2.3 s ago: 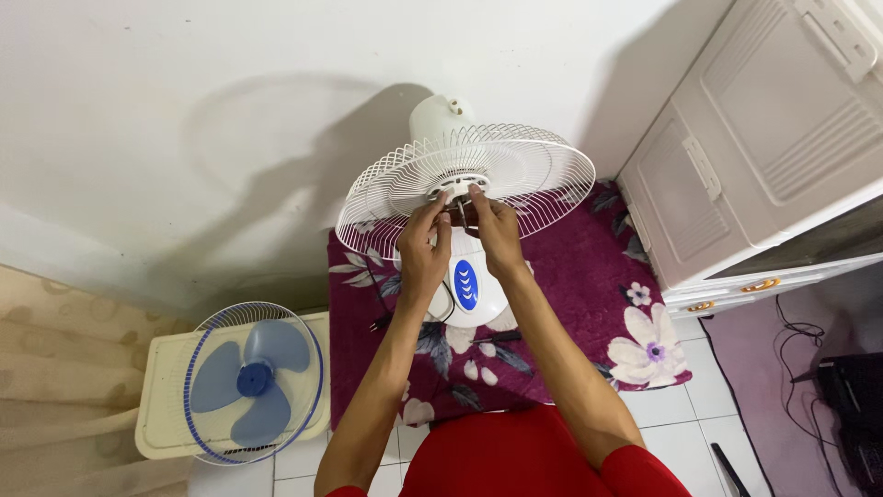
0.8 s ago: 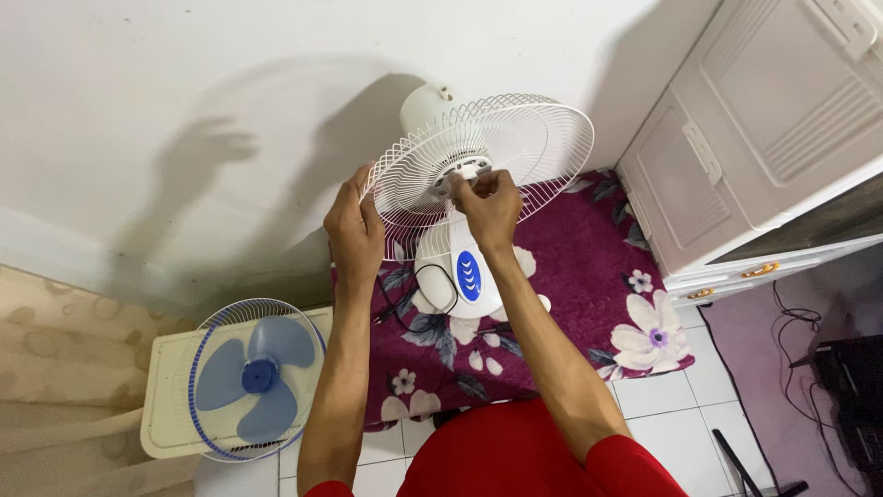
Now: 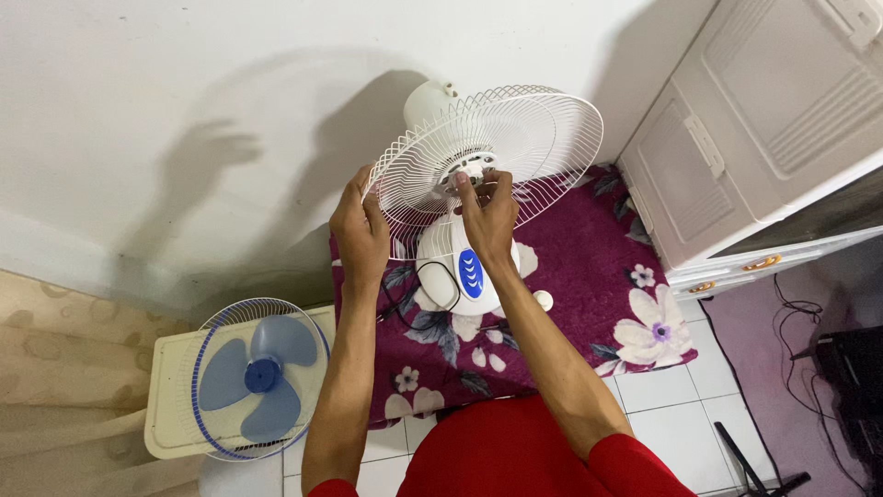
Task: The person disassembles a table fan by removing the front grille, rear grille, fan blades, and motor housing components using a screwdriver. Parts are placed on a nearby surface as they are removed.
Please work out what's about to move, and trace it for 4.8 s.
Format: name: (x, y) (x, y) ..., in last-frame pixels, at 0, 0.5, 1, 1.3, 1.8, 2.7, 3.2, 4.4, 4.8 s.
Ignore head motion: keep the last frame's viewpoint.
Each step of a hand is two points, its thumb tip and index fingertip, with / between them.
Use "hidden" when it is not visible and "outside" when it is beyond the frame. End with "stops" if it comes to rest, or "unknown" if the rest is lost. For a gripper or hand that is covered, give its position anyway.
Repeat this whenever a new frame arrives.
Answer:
white wire rear fan grille: (472, 168) (472, 171) (470, 172) (470, 173) (470, 177) (472, 239) (490, 322) (465, 329) (475, 351)
white plastic ring nut: (470, 173) (468, 180) (470, 179) (468, 187) (472, 213) (534, 293) (609, 323) (544, 323) (546, 316)
left hand: (369, 194)/(369, 165) (369, 194)/(369, 170) (368, 200)/(368, 174) (370, 199)/(368, 175) (369, 198)/(368, 177) (353, 264)/(353, 245) (401, 350)/(378, 325) (400, 369)/(377, 353) (397, 380)/(373, 364)
right hand: (458, 179)/(480, 176) (454, 184)/(477, 173) (456, 183)/(481, 179) (446, 190)/(480, 176) (456, 223)/(483, 203) (517, 305)/(545, 281) (597, 336)/(618, 314) (551, 325)/(557, 312) (556, 360)/(548, 344)

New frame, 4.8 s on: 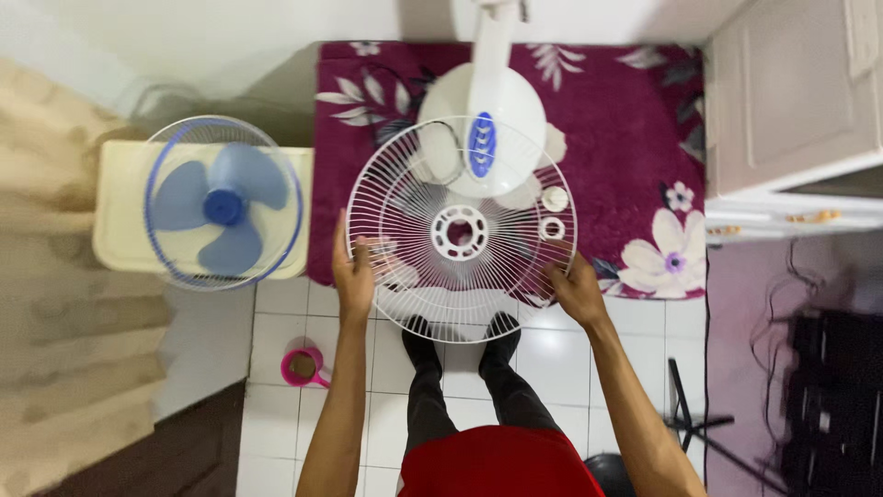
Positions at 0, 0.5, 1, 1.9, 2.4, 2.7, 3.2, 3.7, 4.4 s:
white wire rear fan grille: (459, 231) (364, 192) (230, 187) (230, 183) (226, 182) (223, 185) (240, 171) (270, 139) (265, 126)
blue three-blade fan propeller: (222, 207) (222, 207) (222, 207) (222, 207) (222, 207) (222, 207) (222, 207) (229, 188) (221, 184)
left hand: (362, 237)/(339, 213) (357, 312)/(313, 290) (211, 300)/(170, 283) (205, 258)/(182, 248) (202, 257)/(172, 256) (187, 260)/(179, 257) (192, 256)/(202, 248) (252, 240)/(229, 226) (218, 226)/(213, 225)
right hand: (548, 263)/(545, 245) (455, 234)/(456, 213) (321, 228)/(332, 204) (295, 213)/(315, 187) (293, 204)/(317, 179) (287, 205)/(314, 184) (307, 208)/(317, 186) (347, 193)/(358, 169) (341, 186)/(352, 165)

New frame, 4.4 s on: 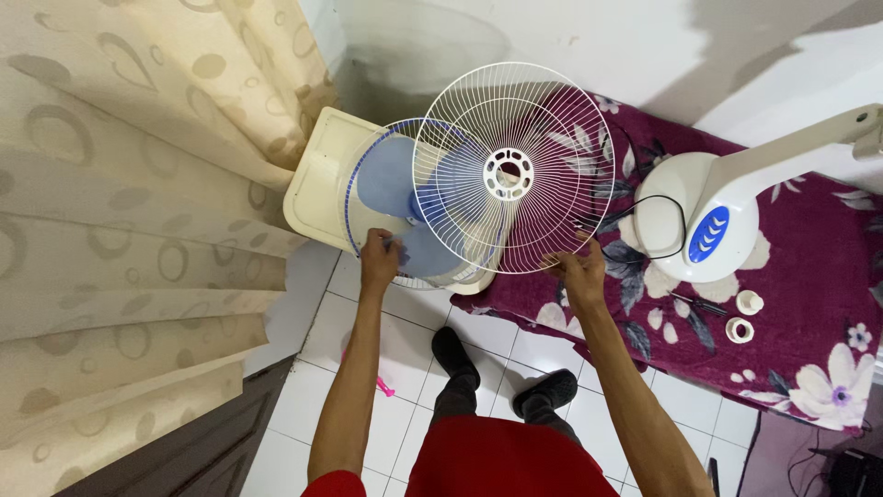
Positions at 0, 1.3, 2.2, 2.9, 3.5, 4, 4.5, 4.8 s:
white wire rear fan grille: (509, 171) (455, 202) (448, 215) stops
blue three-blade fan propeller: (425, 204) (433, 220) stops
black-handled screwdriver: (701, 304) (701, 304) (701, 304) (701, 304) (702, 334) (732, 326) outside outside
left hand: (397, 240)/(390, 236) (405, 257)/(396, 253) (491, 274)/(476, 247) (695, 342)/(686, 320) (692, 330)/(696, 321) (752, 320)/(756, 309) outside outside
right hand: (563, 253)/(575, 234) (513, 259)/(526, 237) (578, 288)/(587, 266) (759, 368)/(754, 354) (729, 352)/(731, 332) (747, 344)/(745, 329) outside outside

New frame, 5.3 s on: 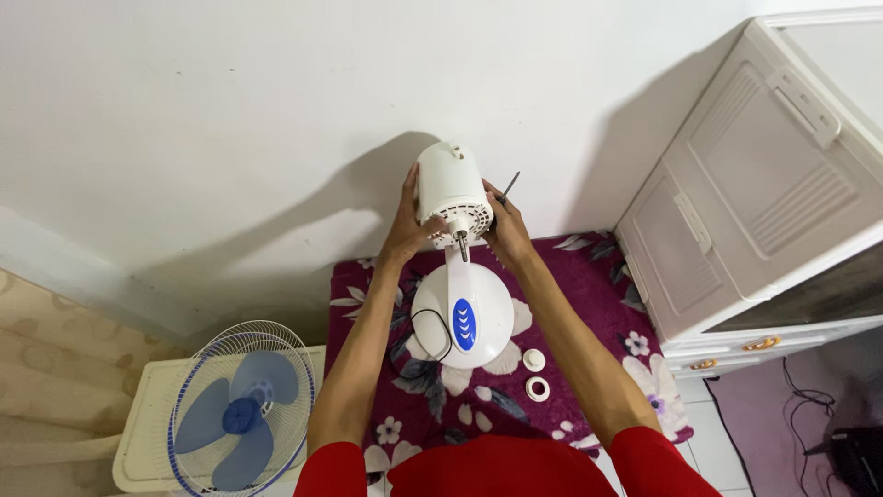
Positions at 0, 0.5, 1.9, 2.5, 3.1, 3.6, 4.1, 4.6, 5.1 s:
black-handled screwdriver: (504, 196) (507, 206) (454, 289) (456, 287) (461, 281) (462, 275) stops
white table fan body with motor housing: (453, 189) (452, 197) (428, 216) (426, 218) stops
left hand: (446, 228)/(414, 164) (450, 228)/(417, 170) (421, 250)/(424, 234) (421, 250)/(424, 239) (429, 248)/(408, 196) (435, 242)/(400, 196) (433, 238)/(401, 195) stops
right hand: (490, 193)/(477, 184) (493, 200)/(477, 191) (458, 296)/(447, 306) (460, 281)/(444, 299) (468, 270)/(454, 293) (471, 267)/(459, 293) (449, 281)/(466, 288) (456, 277)/(466, 288) (456, 272)/(459, 294)

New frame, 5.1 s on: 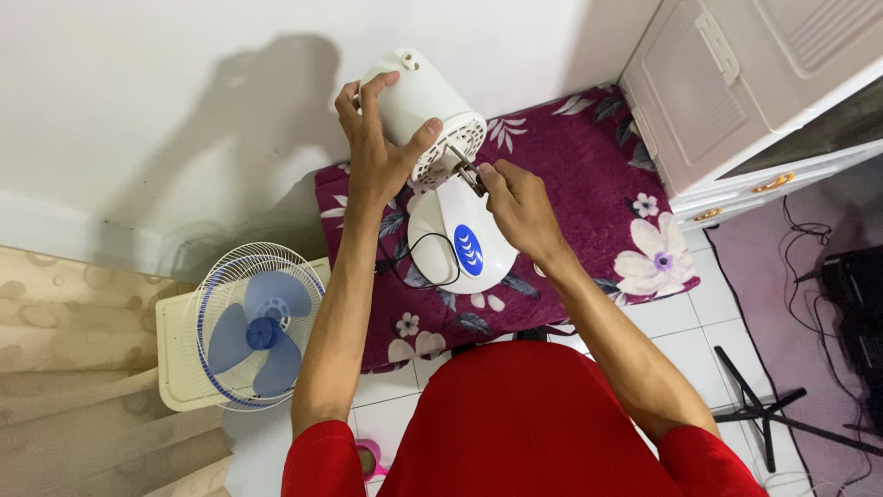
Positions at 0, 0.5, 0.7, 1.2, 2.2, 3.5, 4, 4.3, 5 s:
right hand: (478, 170)/(484, 194) (471, 171)/(485, 182) (495, 164)/(490, 189) (471, 180)/(490, 186) (467, 180)/(485, 183) (485, 161)/(476, 195) (478, 179)/(495, 185) (492, 172)/(487, 201) (485, 174)/(485, 202)

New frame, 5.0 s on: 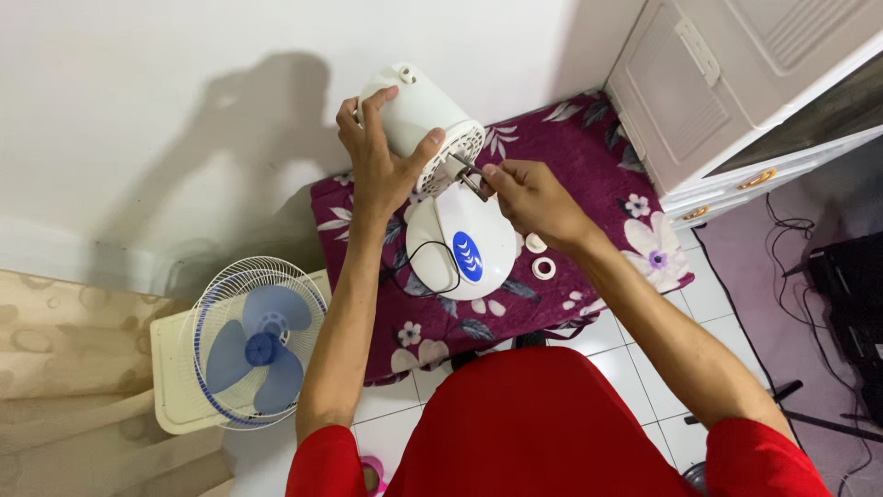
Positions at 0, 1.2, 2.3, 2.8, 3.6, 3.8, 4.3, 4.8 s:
black-handled screwdriver: (480, 173) (489, 179) (477, 172) (481, 182) (491, 178) (501, 180) stops
left hand: (440, 139)/(391, 94) (441, 138)/(392, 94) (443, 139)/(392, 96) (436, 137)/(389, 95) (436, 138)/(390, 93) (438, 141)/(392, 87) (449, 173)/(393, 82) (445, 179)/(396, 81)
right hand: (486, 174)/(487, 202) (495, 167)/(488, 192) (472, 184)/(495, 188) (481, 168)/(486, 199) (497, 168)/(501, 198) (502, 182)/(509, 200) (502, 176)/(501, 196) (507, 171)/(501, 193)

